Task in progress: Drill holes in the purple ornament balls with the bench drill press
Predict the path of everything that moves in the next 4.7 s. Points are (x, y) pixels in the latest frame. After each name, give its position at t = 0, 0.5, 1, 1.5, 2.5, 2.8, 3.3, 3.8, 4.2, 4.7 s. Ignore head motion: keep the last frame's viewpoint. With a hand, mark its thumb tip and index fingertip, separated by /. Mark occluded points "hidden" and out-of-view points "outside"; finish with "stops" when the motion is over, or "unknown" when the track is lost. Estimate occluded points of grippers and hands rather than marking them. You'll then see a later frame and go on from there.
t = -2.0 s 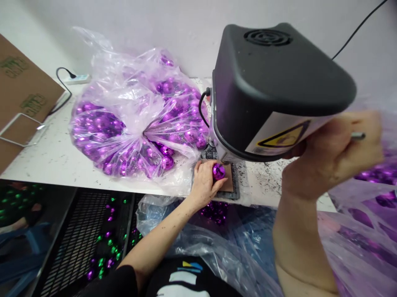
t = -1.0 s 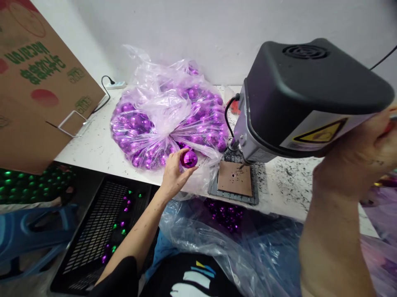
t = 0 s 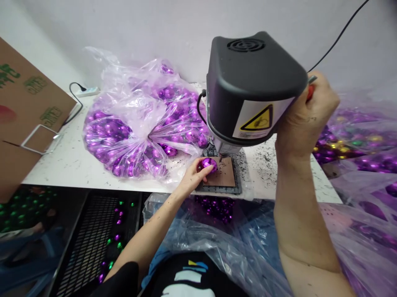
purple ornament ball: (209, 166) (218, 167) (219, 167) (220, 168) (220, 167) (219, 167) (225, 200) hidden hidden hidden
purple ornament ball: hidden hidden hidden hidden hidden hidden hidden (175, 154) (191, 168) (208, 170)
drill press lever with red grip: (310, 91) (311, 91) (316, 103) (290, 163) (270, 170) (294, 144) (303, 130) (313, 112) (315, 108) (314, 96)
left hand: (213, 165)/(210, 160) (224, 172)/(218, 159) (225, 172)/(220, 160) (225, 172)/(220, 161) (225, 172)/(220, 160) (225, 172)/(220, 161) (233, 207)/(225, 180) (178, 159)/(177, 148) (189, 167)/(193, 156) (211, 173)/(211, 160)
right hand: (313, 67)/(299, 101) (312, 70)/(300, 102) (310, 87)/(291, 111) (274, 156)/(277, 146) (260, 165)/(254, 161) (299, 138)/(279, 137) (318, 101)/(289, 106) (311, 98)/(291, 110) (315, 91)/(293, 108) (308, 74)/(291, 103)

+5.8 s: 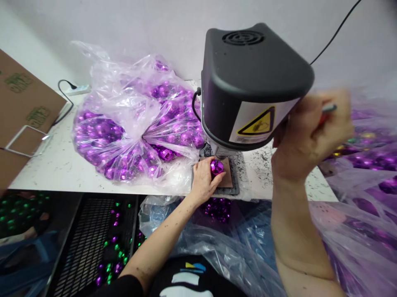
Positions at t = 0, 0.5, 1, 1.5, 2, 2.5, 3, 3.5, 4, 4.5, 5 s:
purple ornament ball: (216, 167) (218, 168) (217, 168) (218, 168) (212, 202) hidden hidden hidden hidden hidden hidden
purple ornament ball: (166, 154) (166, 154) (166, 154) (166, 154) (166, 154) (171, 158) (176, 162) (194, 178) (202, 173) (210, 165) (216, 168)
drill press lever with red grip: (323, 116) (290, 168) (278, 172) (281, 168) (299, 137) (299, 139) (306, 143) (312, 90) hidden hidden hidden
left hand: (222, 172)/(217, 160) (223, 172)/(217, 161) (223, 173)/(217, 160) (223, 172)/(217, 161) (217, 206)/(214, 184) (182, 145)/(184, 137) (181, 165)/(179, 151) (202, 185)/(199, 166) (199, 169)/(202, 162) (215, 168)/(210, 159) (222, 173)/(218, 160)
right hand: (312, 101)/(290, 118) (270, 162)/(271, 155) (268, 166)/(260, 161) (274, 160)/(261, 155) (307, 131)/(286, 131) (301, 131)/(289, 134) (301, 132)/(287, 134) (313, 69)/(289, 102) unknown

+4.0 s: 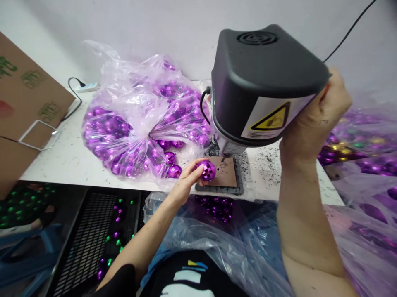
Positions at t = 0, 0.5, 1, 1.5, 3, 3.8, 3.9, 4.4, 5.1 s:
purple ornament ball: (207, 171) (214, 163) (220, 167) (221, 166) (221, 167) (216, 220) hidden hidden hidden
purple ornament ball: (174, 172) (174, 172) (174, 172) (174, 172) (174, 172) (174, 172) (174, 171) (176, 166) (214, 167)
drill press lever with red grip: hidden hidden hidden (319, 134) (267, 169) (304, 124) (306, 120) (327, 101) hidden
left hand: (204, 166)/(206, 161) (219, 166)/(214, 157) (226, 172)/(222, 159) (226, 172)/(222, 160) (226, 173)/(223, 160) (215, 204)/(212, 181) (189, 178)/(190, 169) (172, 158)/(181, 156) (218, 171)/(215, 156)

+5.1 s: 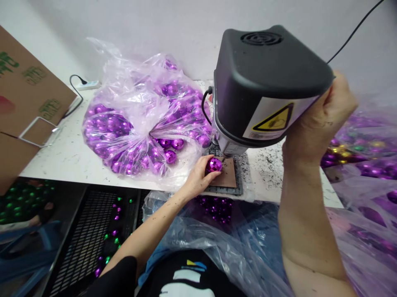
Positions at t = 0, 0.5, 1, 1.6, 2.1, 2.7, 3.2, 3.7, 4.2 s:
purple ornament ball: (215, 167) (221, 168) (222, 167) (221, 167) (221, 167) (220, 168) (212, 229) hidden hidden
purple ornament ball: (170, 157) (170, 157) (170, 157) (170, 157) (170, 157) (170, 157) (178, 159) (190, 163) (210, 164)
drill press lever with red grip: hidden hidden (307, 150) (289, 168) (283, 172) hidden hidden hidden hidden
left hand: (218, 171)/(215, 156) (225, 173)/(222, 160) (225, 174)/(222, 160) (225, 173)/(223, 160) (226, 173)/(222, 160) (225, 175)/(220, 161) (194, 162)/(194, 154) (191, 162)/(193, 151) (215, 167)/(209, 157)
right hand: (331, 70)/(300, 101) (330, 69)/(296, 102) (306, 144)/(293, 138) (280, 163)/(279, 154) (273, 167)/(266, 161) (354, 94)/(301, 109) (337, 76)/(303, 109) (328, 72)/(300, 104) (337, 69)/(299, 98)

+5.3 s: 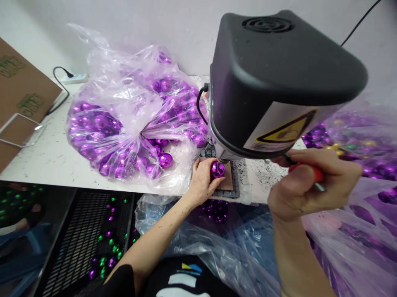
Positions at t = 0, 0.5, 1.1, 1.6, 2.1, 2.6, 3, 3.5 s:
purple ornament ball: (218, 169) (217, 170) (217, 170) (216, 171) (209, 226) hidden hidden hidden
purple ornament ball: (165, 160) (165, 160) (165, 160) (165, 160) (165, 160) (168, 158) (204, 166) (215, 169)
drill press lever with red grip: (308, 172) (289, 180) (267, 178) (359, 107) (345, 108) (343, 102) (341, 97) hidden
left hand: (223, 176)/(218, 162) (223, 176)/(218, 162) (223, 176)/(217, 161) (223, 178)/(217, 161) (203, 195)/(203, 176) (174, 159)/(173, 144) (210, 169)/(205, 157) (219, 174)/(216, 160)
right hand: (295, 164)/(293, 156) (275, 174)/(274, 168) (263, 177)/(259, 169) (373, 87)/(307, 110) (354, 89)/(306, 103) (335, 63)/(301, 101) (364, 61)/(312, 103) (357, 63)/(314, 103)

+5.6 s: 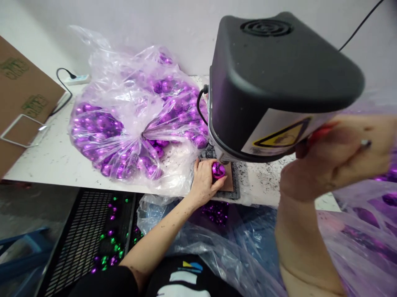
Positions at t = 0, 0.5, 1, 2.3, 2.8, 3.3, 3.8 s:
purple ornament ball: (218, 171) (209, 211) hidden hidden hidden hidden hidden
purple ornament ball: hidden hidden (183, 164) (216, 169) stops
drill press lever with red grip: (326, 134) hidden hidden (354, 101) (354, 116) (295, 181) (286, 184)
left hand: (223, 174)/(219, 163) (203, 192)/(201, 172) (192, 167)/(187, 154) (221, 176)/(218, 163) stops
right hand: (350, 131)/(303, 129) (351, 102)/(310, 103) unknown

